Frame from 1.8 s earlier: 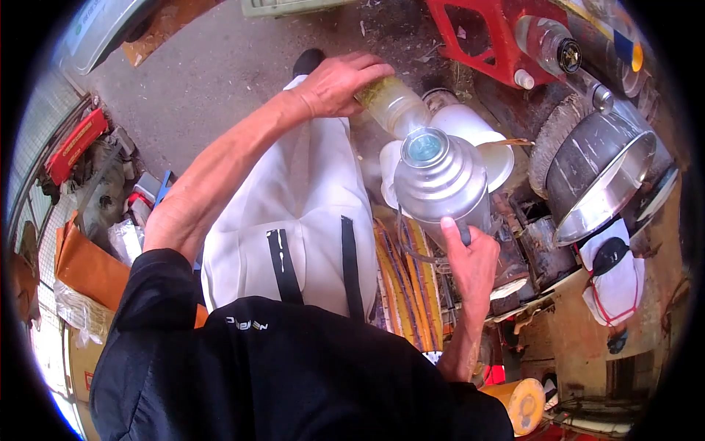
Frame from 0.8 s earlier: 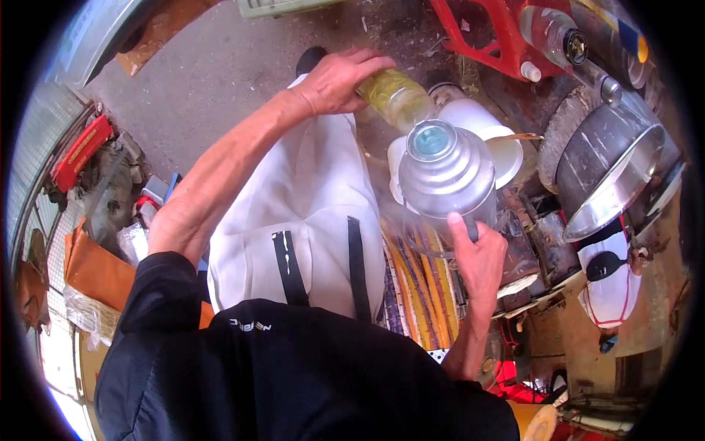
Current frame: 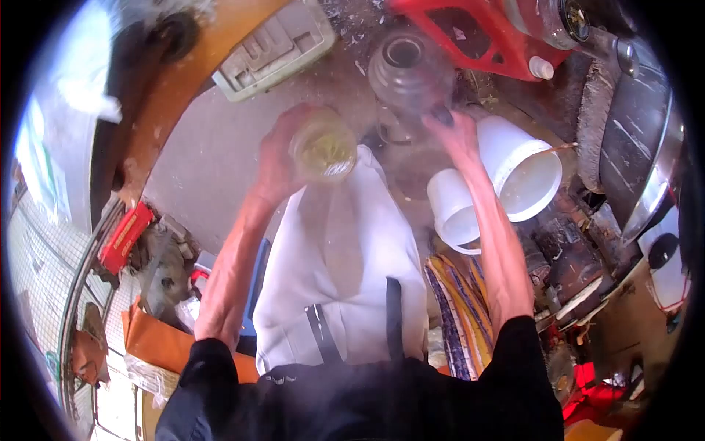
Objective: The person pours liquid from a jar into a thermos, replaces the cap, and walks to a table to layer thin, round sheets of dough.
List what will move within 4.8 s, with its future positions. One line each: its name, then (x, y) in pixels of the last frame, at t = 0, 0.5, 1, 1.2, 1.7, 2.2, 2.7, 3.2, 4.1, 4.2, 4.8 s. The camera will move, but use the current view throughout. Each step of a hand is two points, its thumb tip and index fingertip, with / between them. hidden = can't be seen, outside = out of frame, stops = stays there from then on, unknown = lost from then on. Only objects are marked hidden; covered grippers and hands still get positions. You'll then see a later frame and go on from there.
clear jar of yellow-green tea: (323, 147) (320, 149) (337, 142) (343, 139) (354, 146) (351, 157) (375, 173) (502, 282) (437, 428) (415, 430) (415, 413)
silver metal thermos: (411, 73) (379, 20) (404, 43) stops
white thermos stopper: (540, 68) (540, 68) (540, 68) (540, 68) (541, 69) (423, 45) (438, 46) (438, 46) (438, 46) (438, 46) hidden
left hand: (335, 160)/(317, 109) (337, 158)/(320, 114) (347, 143)/(340, 108) (358, 143)/(349, 105) (363, 153)/(358, 107) (358, 162)/(353, 114) (377, 184)/(375, 124) (471, 250)/(500, 210) (386, 351)/(428, 339) (381, 343)/(403, 321) (364, 322)/(361, 314)
right hand: (425, 118)/(436, 115) (392, 52)/(398, 56) (418, 71)/(420, 66) (426, 80)/(428, 73) (524, 61)/(549, 62) (420, 54)/(430, 44) (463, 114)/(480, 77) (502, 322)/(566, 304) (426, 429)/(445, 428) (408, 430)/(423, 429) (412, 414)/(418, 414)

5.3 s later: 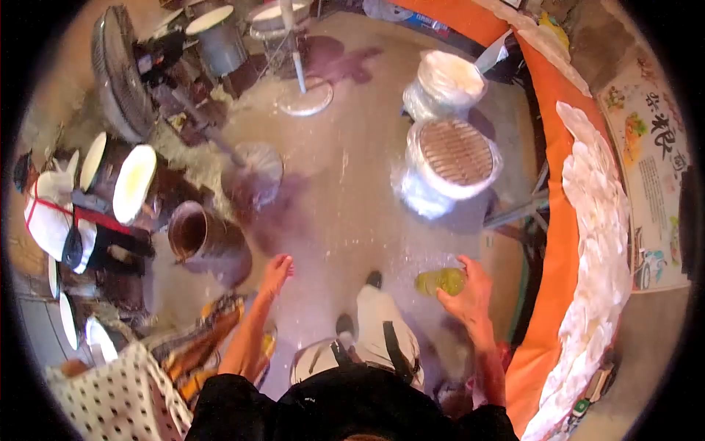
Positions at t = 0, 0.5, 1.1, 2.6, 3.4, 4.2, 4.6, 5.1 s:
clear jar of yellow-green tea: (441, 282) (439, 89) (422, 10) outside outside hidden hidden hidden
left hand: (288, 260)/(290, 260) (273, 224)/(275, 229) (318, 36)/(318, 40) outside outside outside outside outside
right hand: (441, 287)/(458, 257) (441, 95)/(447, 78) (424, 11)/(430, 5) outside outside outside outside (462, 11)/(458, 14)

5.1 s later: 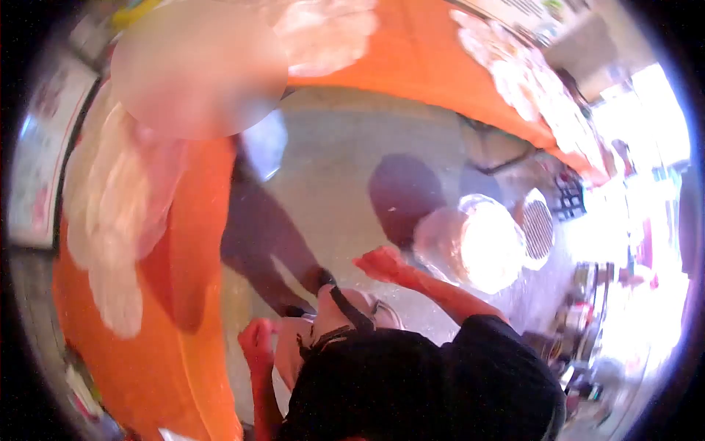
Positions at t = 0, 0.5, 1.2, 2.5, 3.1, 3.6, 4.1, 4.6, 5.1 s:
thin round dough sheet: (328, 39) (328, 39) (322, 37) (341, 51) stops
thin round dough sheet: hidden hidden (342, 6) (292, 31) outside (375, 8) (369, 32) stops
thin round dough sheet: hidden hidden hidden (335, 9) (335, 9) (335, 9) (302, 25) (305, 19) (339, 29)
left hand: (267, 320)/(274, 326) (289, 185)/(290, 171) (320, 72)/(322, 59) (289, 20)/(285, 17) outside outside (293, 13)/(287, 16) (299, 9)/(297, 4) outside
right hand: (356, 263)/(371, 270) (404, 253)/(408, 267) (418, 203)/(418, 219) (428, 68)/(432, 70) (429, 69)/(433, 72) (428, 67)/(433, 71) (425, 63)/(431, 67) (427, 76)/(434, 77) (430, 70)/(435, 75)

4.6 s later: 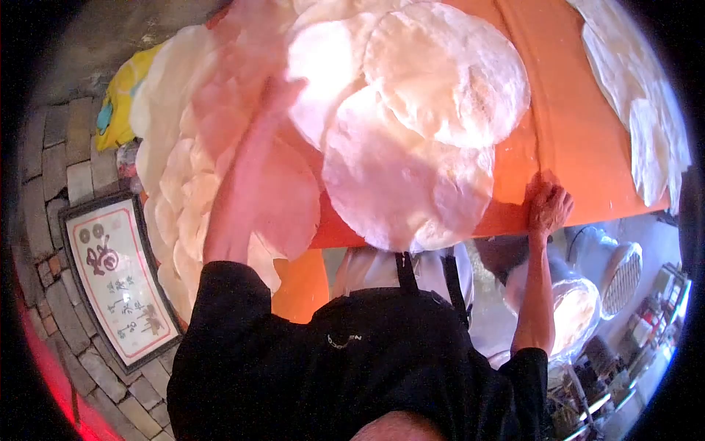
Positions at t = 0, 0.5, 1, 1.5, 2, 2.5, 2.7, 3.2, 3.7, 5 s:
thin round dough sheet: (328, 77) (393, 104) (474, 152) (475, 146) (581, 141) (513, 164) (493, 158) stops
thin round dough sheet: hidden hidden hidden hidden (426, 154) (338, 153) (328, 141) outside (453, 20) (453, 20)
thin round dough sheet: hidden (272, 195) (272, 195) (272, 195) (272, 195) (272, 195) (272, 195) (272, 195) (272, 195) (238, 199)
right hand: (544, 185)/(554, 186) (550, 185)/(555, 190) (496, 190)/(503, 177) (440, 181)/(446, 169) (646, 146)/(645, 129) (488, 183)/(491, 154) (520, 182)/(544, 161) (552, 180)/(570, 168) stops

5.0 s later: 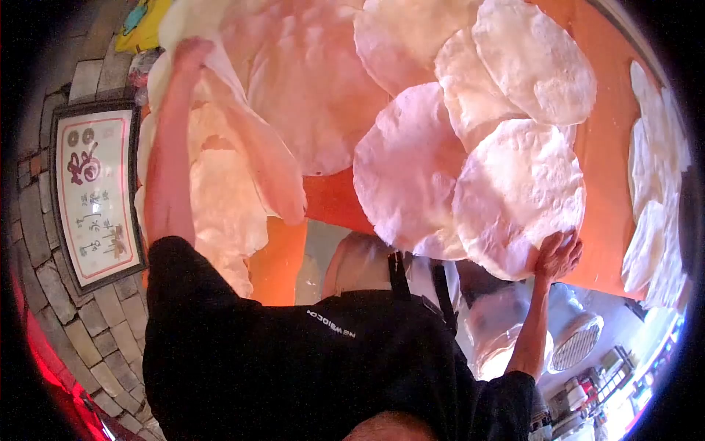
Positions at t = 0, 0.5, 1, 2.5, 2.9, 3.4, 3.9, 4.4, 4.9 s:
thin round dough sheet: (256, 143) (458, 80) (474, 140) (536, 228) (597, 135) (535, 85) stops
thin round dough sheet: hidden hidden hidden (302, 41) (385, 125) (389, 129) (400, 122) stops
thin round dough sheet: hidden hidden hidden hidden hidden hidden hidden (187, 147) (204, 151)
left hand: (214, 41)/(211, 43) (414, 147)/(436, 127) (450, 208)/(458, 197) (286, 65)/(286, 24) (413, 233)/(422, 208) (373, 219)/(369, 205) (237, 196)/(224, 183) (182, 171)/(183, 171) (84, 135)/(76, 123)
right hand: (561, 234)/(576, 230) (561, 234)/(576, 232) (516, 188)/(498, 176) (599, 230)/(596, 217) (656, 187)/(655, 171) (540, 211)/(539, 205) (358, 216)/(362, 205) (348, 221)/(354, 214) (348, 197)/(351, 188)

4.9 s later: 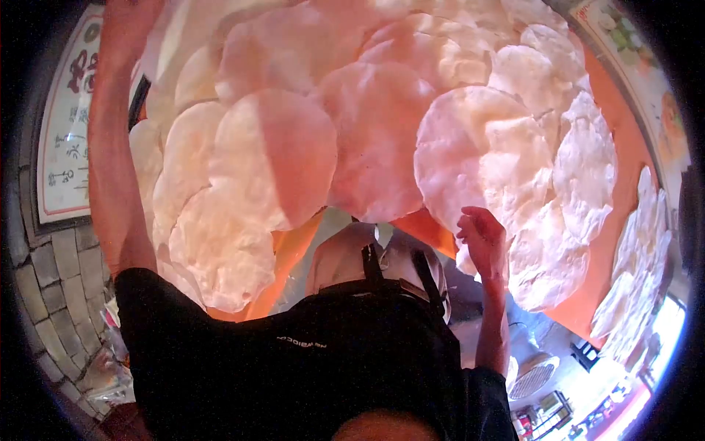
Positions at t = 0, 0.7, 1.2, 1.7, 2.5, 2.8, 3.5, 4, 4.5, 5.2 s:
thin round dough sheet: (309, 106) (422, 158) (422, 150) (509, 173) (593, 179) (593, 179) (593, 179) (593, 179) hidden hidden
thin round dough sheet: hidden hidden hidden (393, 160) (443, 170) (476, 169) stops
thin round dough sheet: hidden hidden hidden hidden hidden hidden hidden hidden (437, 53) (525, 121)
left hand: outside (392, 161)/(402, 160) (400, 156)/(403, 158) (355, 157)/(356, 157) (462, 195)/(460, 186) (502, 227)/(505, 196) (444, 216)/(441, 199) (413, 230)/(415, 207) (355, 210)/(352, 192) (366, 171)/(363, 160)
right hand: (466, 219)/(465, 210) (450, 204)/(460, 188) (413, 169)/(415, 173) (572, 190)/(571, 192) (518, 131)/(501, 138) (537, 147)/(531, 140) (568, 140)/(568, 127) (459, 53)/(460, 42) (466, 20)/(466, 19) (562, 174)/(559, 172)

